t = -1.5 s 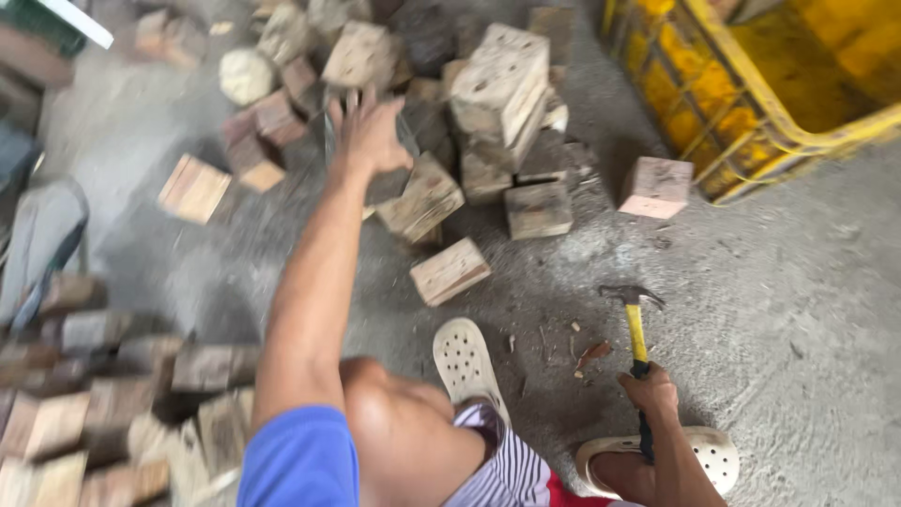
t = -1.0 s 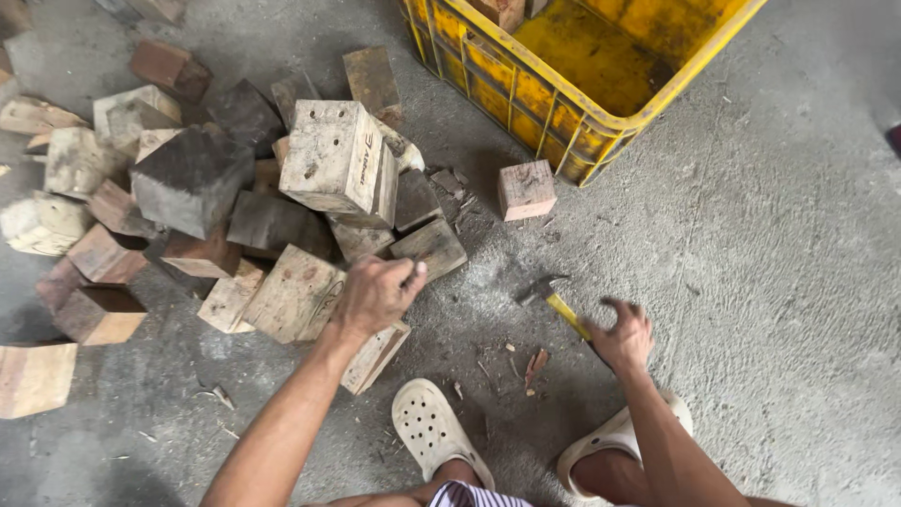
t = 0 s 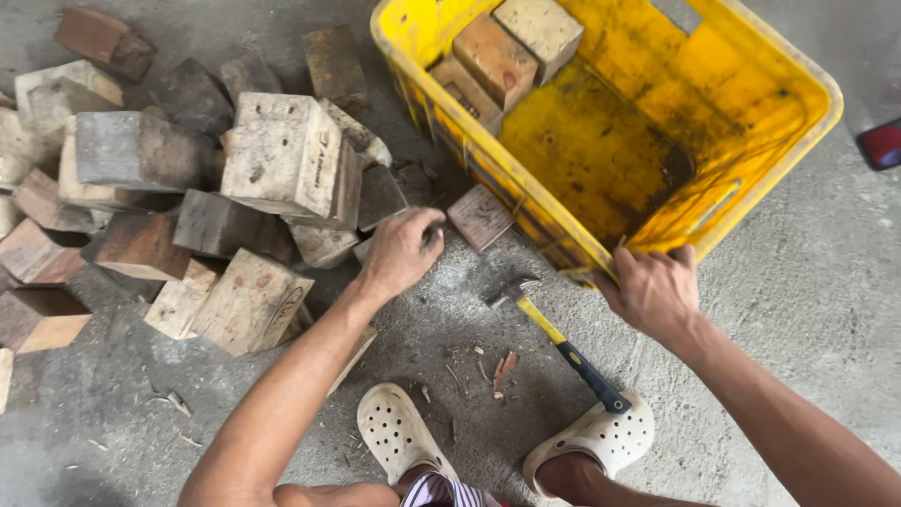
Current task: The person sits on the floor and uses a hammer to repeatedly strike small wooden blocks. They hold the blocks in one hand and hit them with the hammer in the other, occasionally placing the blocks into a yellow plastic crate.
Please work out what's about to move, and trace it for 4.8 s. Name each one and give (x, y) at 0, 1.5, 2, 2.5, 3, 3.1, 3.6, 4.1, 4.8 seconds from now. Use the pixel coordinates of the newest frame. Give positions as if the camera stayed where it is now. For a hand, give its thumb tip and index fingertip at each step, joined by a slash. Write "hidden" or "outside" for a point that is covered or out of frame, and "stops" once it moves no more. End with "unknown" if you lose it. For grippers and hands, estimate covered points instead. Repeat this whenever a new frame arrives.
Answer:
yellow plastic crate: (605, 134) (644, 133) (680, 163) (614, 124) (645, 99) (645, 90) (634, 83) (725, 159) (649, 96)
pale wooden block with nail holes: (462, 93) (515, 139) (529, 136) (460, 328) (498, 297) stops
orange-brown wooden block: (494, 59) (494, 59) (494, 59) (494, 59) (575, 74) (553, 83) (527, 88) (760, 82) (602, 267)
left hand: (442, 236)/(443, 222) (508, 146)/(495, 106) (492, 261)/(493, 199) (415, 364)/(441, 344) (528, 97)/(542, 53) (515, 95)/(539, 61) (494, 126)/(524, 93) (620, 163)/(637, 18) (565, 328)/(598, 296)
right hand: (592, 275)/(623, 276) (613, 304)/(641, 311) (626, 296)/(661, 303) (622, 255)/(656, 253) (632, 245)/(662, 251) (631, 247)/(660, 253) (625, 252)/(655, 251) (627, 244)/(667, 246) (638, 233)/(675, 233)

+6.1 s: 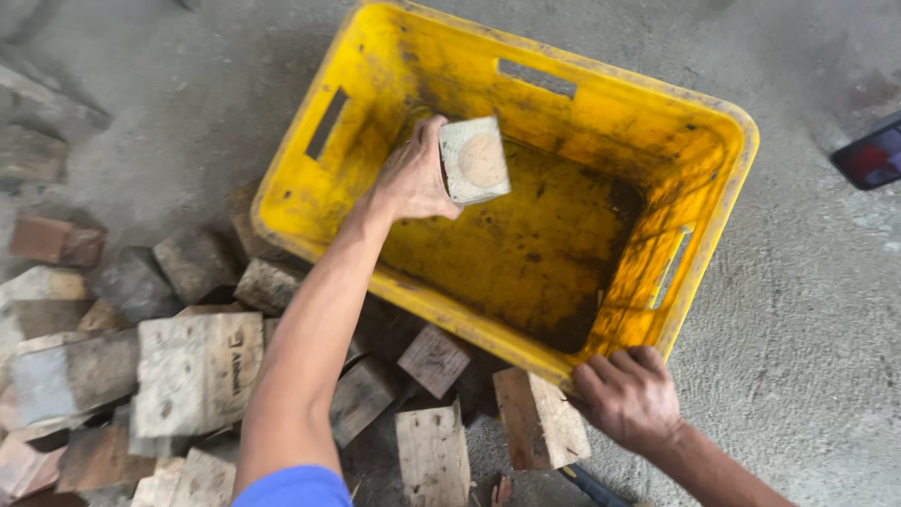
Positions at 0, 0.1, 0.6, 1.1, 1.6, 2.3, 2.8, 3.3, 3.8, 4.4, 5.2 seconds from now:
yellow-handled claw hammer: (588, 483) (588, 483) (588, 483) (588, 483) (588, 483) (557, 487) outside (490, 506) (523, 454) (507, 482) outside
pale wooden block with nail holes: (432, 453) (432, 453) (432, 453) (432, 453) (432, 453) (432, 453) (432, 453) (483, 424) (517, 323) stops
orange-brown wooden block: (541, 418) (541, 418) (541, 418) (591, 394) (516, 309) (506, 308) stops
yellowish EPAL-stamped wooden block: (473, 161) (451, 146) (244, 504) (384, 497) (442, 481) (378, 463) (384, 449) (386, 466) (408, 461) (415, 438) (440, 414)
left hand: (452, 215)/(443, 119) (447, 216)/(401, 106) outside outside/(345, 470) outside/(400, 443) (409, 502)/(338, 444) (408, 465)/(342, 423) (410, 480)/(339, 425) (367, 464)/(374, 444) (441, 483)/(374, 435) (465, 440)/(394, 407)
right hand: (562, 382)/(589, 378) (551, 351)/(582, 346) (481, 324)/(473, 280) (620, 410)/(647, 399) (572, 410)/(582, 377) outside/(590, 496) outside outside/(522, 475) (537, 481)/(546, 442) (516, 499)/(524, 481) outside

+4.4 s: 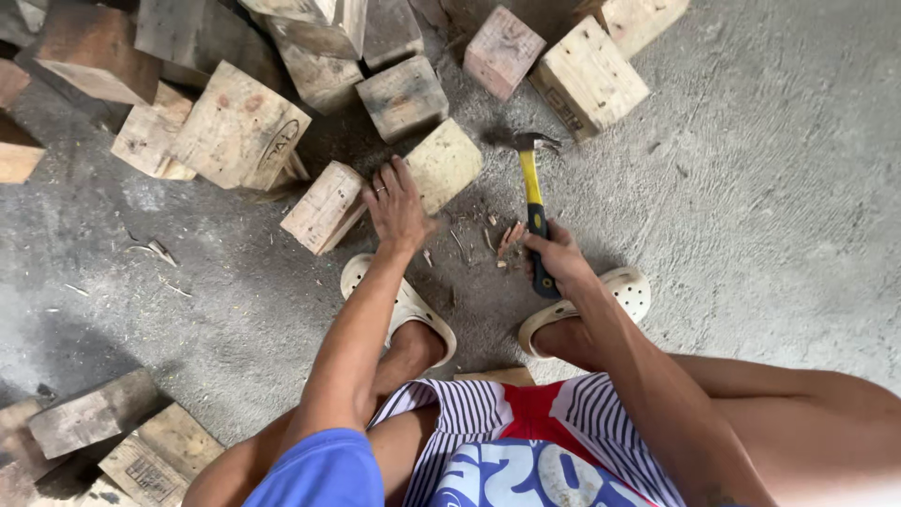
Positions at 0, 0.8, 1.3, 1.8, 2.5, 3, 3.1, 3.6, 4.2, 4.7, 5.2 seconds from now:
yellow-handled claw hammer: (535, 204) (596, 221) (558, 234) (567, 233) (590, 240) (590, 240) (590, 240) (590, 240) (590, 240) (592, 232) (548, 198)
yellowish EPAL-stamped wooden block: (441, 165) (472, 150) (470, 154) (463, 149) (447, 149) (437, 149) (436, 146) (457, 133) stops
small metal nail punch: hidden hidden hidden hidden (691, 173) (649, 137) (653, 135) (593, 178) (495, 138) (457, 132) (469, 128)
left hand: (444, 225)/(393, 156) (473, 198)/(414, 143) (473, 205)/(412, 147) (467, 198)/(402, 149) (449, 207)/(390, 149) (442, 205)/(378, 145) (440, 205)/(377, 140) (566, 194)/(572, 153) (491, 138)/(499, 121) (468, 128)/(465, 119) (477, 128)/(470, 112)
right hand: (524, 237)/(529, 231) (541, 210)/(540, 211) (520, 234)/(523, 241) (565, 248)/(573, 250) (675, 178)/(685, 171) (642, 137)/(646, 136) (643, 142)/(645, 139) (567, 161)/(568, 161) (547, 227)/(550, 215) (587, 229)/(593, 220) (553, 211)/(557, 200)

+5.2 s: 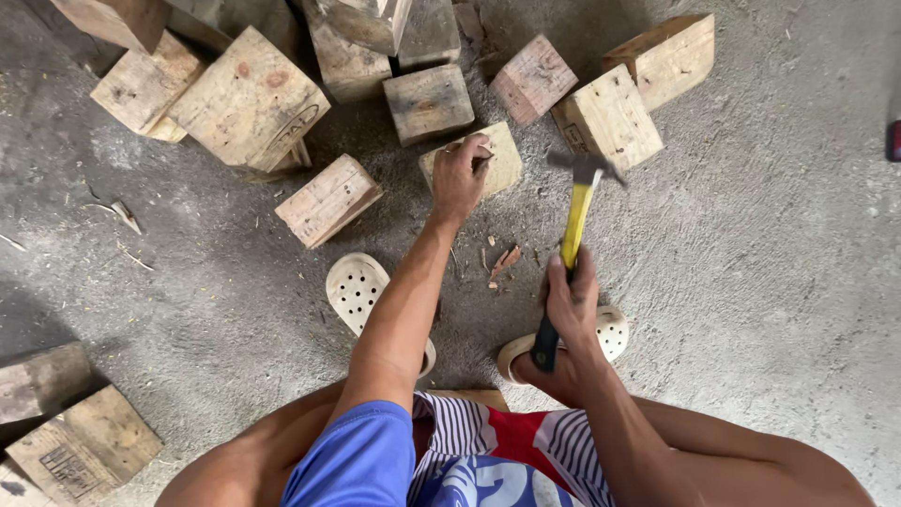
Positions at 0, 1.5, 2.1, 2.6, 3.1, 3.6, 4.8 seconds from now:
yellow-handled claw hammer: (570, 253) (613, 210) (572, 210) (515, 239) (604, 246) (572, 223) (558, 228)
small metal nail punch: (480, 159) hidden hidden hidden hidden hidden (457, 147)
left hand: (487, 161)/(485, 144) (463, 214)/(428, 140) (462, 214)/(427, 139) (468, 210)/(424, 139) (463, 214)/(426, 144) (479, 214)/(434, 183) (471, 151)/(471, 138)
right hand: (554, 260)/(558, 250) (580, 229)/(589, 210) (553, 225)/(558, 214) (508, 243)/(514, 236) (605, 253)/(598, 241) (561, 223)/(570, 220) (548, 228)/(550, 231)

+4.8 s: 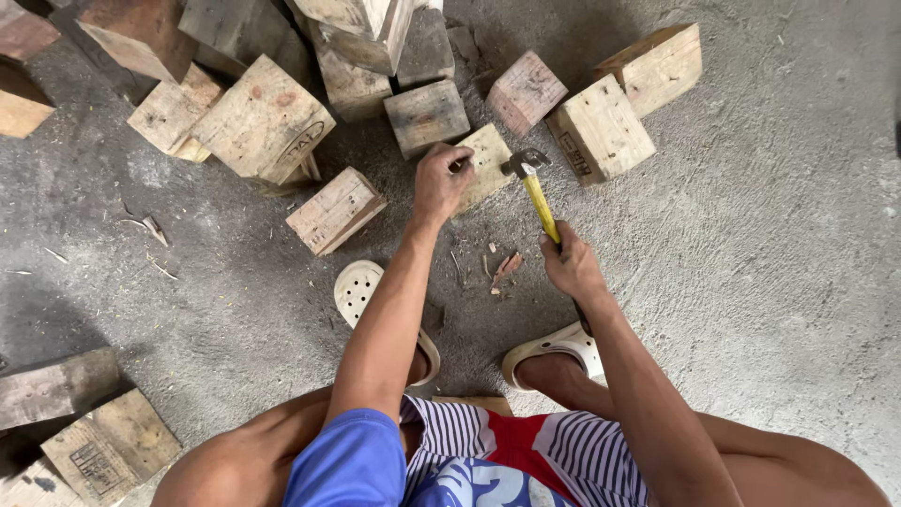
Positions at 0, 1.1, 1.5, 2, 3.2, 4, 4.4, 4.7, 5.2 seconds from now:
yellow-handled claw hammer: (550, 230) (506, 223) (584, 208) (610, 202) (715, 225) (715, 294) (568, 250) (589, 287) (576, 291)
yellowish EPAL-stamped wooden block: (479, 166) (479, 166) (468, 168) (468, 167) (467, 168) (468, 173) (472, 177) (485, 174) (521, 181)
left hand: (472, 168)/(471, 156) (465, 170)/(454, 150) (473, 214)/(423, 161) (471, 224)/(424, 162) (472, 224)/(420, 166) (472, 228)/(423, 169) (472, 224)/(426, 168) (482, 227)/(450, 160) (465, 190)/(485, 190)
right hand: (546, 237)/(549, 240) (508, 234)/(511, 232) (540, 232)/(538, 221) (558, 226)/(554, 212) (651, 221)/(654, 203) (649, 275)/(626, 238) (550, 262)/(557, 264) (567, 292)/(574, 291) (553, 296)/(557, 298)

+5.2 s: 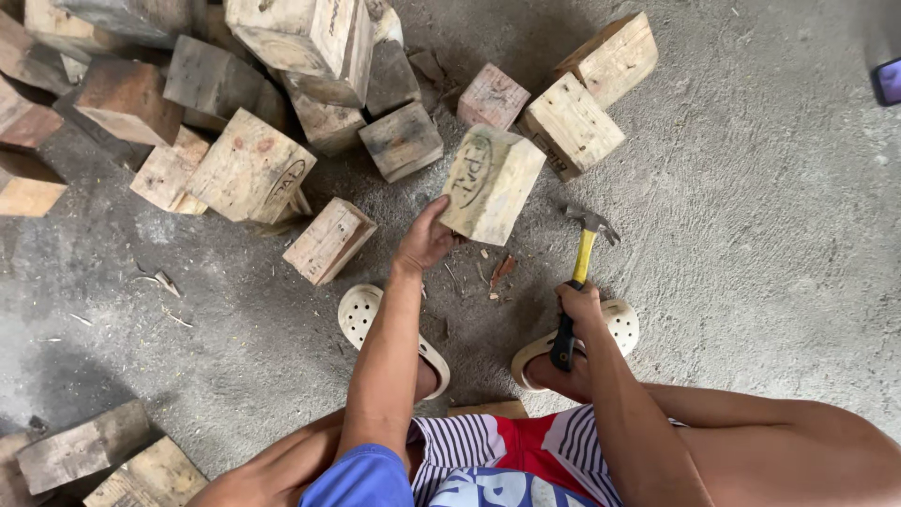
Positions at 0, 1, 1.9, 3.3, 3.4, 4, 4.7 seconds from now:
yellow-handled claw hammer: (579, 279) (572, 281) (568, 279) (567, 282) (565, 282) (580, 280) (523, 254)
pale wooden block with nail holes: (572, 125) (572, 125) (572, 125) (543, 181) (529, 204) (535, 191) (519, 185)
yellowish EPAL-stamped wooden block: (491, 183) (412, 112) (23, 12) (174, 121) stops
left hand: (444, 201)/(466, 197) (432, 177)/(398, 122) (172, 69)/(44, 46) (561, 237)/(555, 205) (563, 245)/(554, 215) (499, 227)/(491, 154) (515, 236)/(462, 186)
right hand: (557, 287)/(561, 288) (551, 288)/(553, 290) (544, 286)/(549, 291) (548, 289)/(553, 290) (549, 288)/(552, 290) (562, 280)/(566, 284) (527, 266)/(532, 259)

